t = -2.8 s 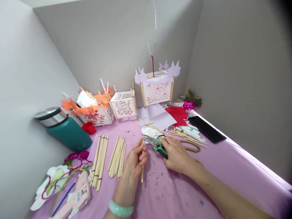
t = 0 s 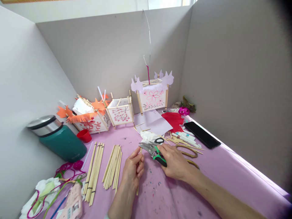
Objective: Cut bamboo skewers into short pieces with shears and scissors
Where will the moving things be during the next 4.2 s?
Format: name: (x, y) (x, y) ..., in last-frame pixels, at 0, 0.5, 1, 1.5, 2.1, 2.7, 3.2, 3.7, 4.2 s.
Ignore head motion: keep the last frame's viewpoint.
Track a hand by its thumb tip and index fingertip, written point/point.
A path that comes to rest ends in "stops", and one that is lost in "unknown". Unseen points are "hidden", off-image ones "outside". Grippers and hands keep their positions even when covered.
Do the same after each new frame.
right hand: (160, 162)/(157, 151) (157, 157)/(155, 144) (156, 160)/(153, 145) (161, 162)/(154, 147) (160, 161)/(154, 144) (160, 161)/(155, 147) (159, 163)/(154, 145) (160, 164)/(154, 145) (161, 162)/(155, 148)

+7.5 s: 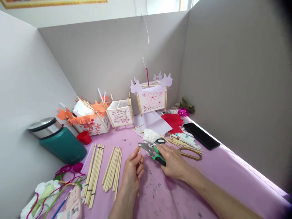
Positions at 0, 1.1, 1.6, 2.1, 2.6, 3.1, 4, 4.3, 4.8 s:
right hand: (161, 163)/(154, 151) (161, 163)/(154, 148) (161, 163)/(154, 150) (162, 162)/(157, 156) (159, 164)/(153, 147) (160, 165)/(154, 147) (161, 163)/(155, 148) (160, 159)/(156, 153) (158, 161)/(152, 145)

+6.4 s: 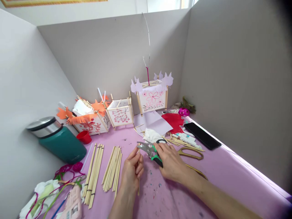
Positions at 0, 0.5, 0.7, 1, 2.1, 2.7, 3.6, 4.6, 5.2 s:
green-handled pruning shears: (154, 154) (155, 149) (164, 142) (167, 142) (162, 147) (162, 145) (158, 150) (158, 150) (156, 153)
bamboo skewer: (139, 170) (139, 169) (138, 168) (137, 165) (138, 176) (138, 176) hidden hidden hidden
bamboo skewer: hidden hidden hidden hidden (120, 164) (137, 157) (142, 167) (141, 167) (141, 170)
left hand: (141, 153)/(140, 146) (141, 152)/(139, 144) (140, 151)/(139, 145) (139, 155)/(141, 155) (120, 167)/(121, 170) (140, 146)/(139, 143) (144, 152)/(143, 144) stops
right hand: (160, 163)/(153, 148) (160, 156)/(154, 146) (162, 150)/(159, 134) (164, 150)/(162, 134) (163, 154)/(159, 137) (165, 153)/(160, 136) (163, 158)/(157, 141) (162, 158)/(158, 146) (160, 161)/(155, 145)

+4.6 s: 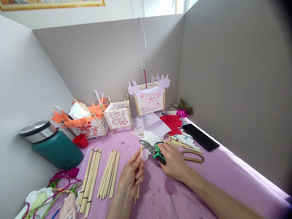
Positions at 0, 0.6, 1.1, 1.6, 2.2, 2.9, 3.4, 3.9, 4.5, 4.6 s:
right hand: (161, 161)/(156, 148) (159, 164)/(154, 148) (159, 165)/(154, 154) (159, 164)/(154, 154) (157, 159)/(154, 148) (156, 163)/(153, 151) (158, 164)/(154, 153) (157, 164)/(152, 150) (159, 159)/(154, 148) (158, 157)/(155, 146)

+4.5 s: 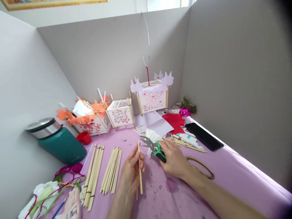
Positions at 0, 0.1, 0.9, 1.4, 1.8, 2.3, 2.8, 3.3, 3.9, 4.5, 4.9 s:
green-handled pruning shears: (157, 150) (158, 148) (157, 161) (162, 152) (159, 155) (162, 155) (170, 143) (176, 142) (170, 138) (156, 156) (156, 157)
bamboo skewer: (140, 168) (140, 167) (140, 156) (143, 153) (145, 156) (146, 155) (154, 156) (155, 159) (143, 144) (137, 146) (137, 146)
left hand: (141, 152)/(141, 144) (141, 152)/(141, 145) (136, 149)/(133, 147) (140, 150)/(140, 146) (144, 152)/(143, 147) (142, 150)/(144, 149) (146, 152)/(147, 151) (151, 155)/(157, 157) (143, 152)/(144, 147) (141, 149)/(139, 145) (143, 149)/(139, 145)
right hand: (161, 157)/(157, 146) (160, 156)/(157, 144) (153, 172)/(153, 168) (156, 160)/(155, 154) (155, 167)/(154, 159) (155, 164)/(154, 158) (162, 146)/(162, 144) (168, 144)/(167, 140) (165, 146)/(167, 132) (161, 163)/(155, 145) (162, 164)/(155, 146)

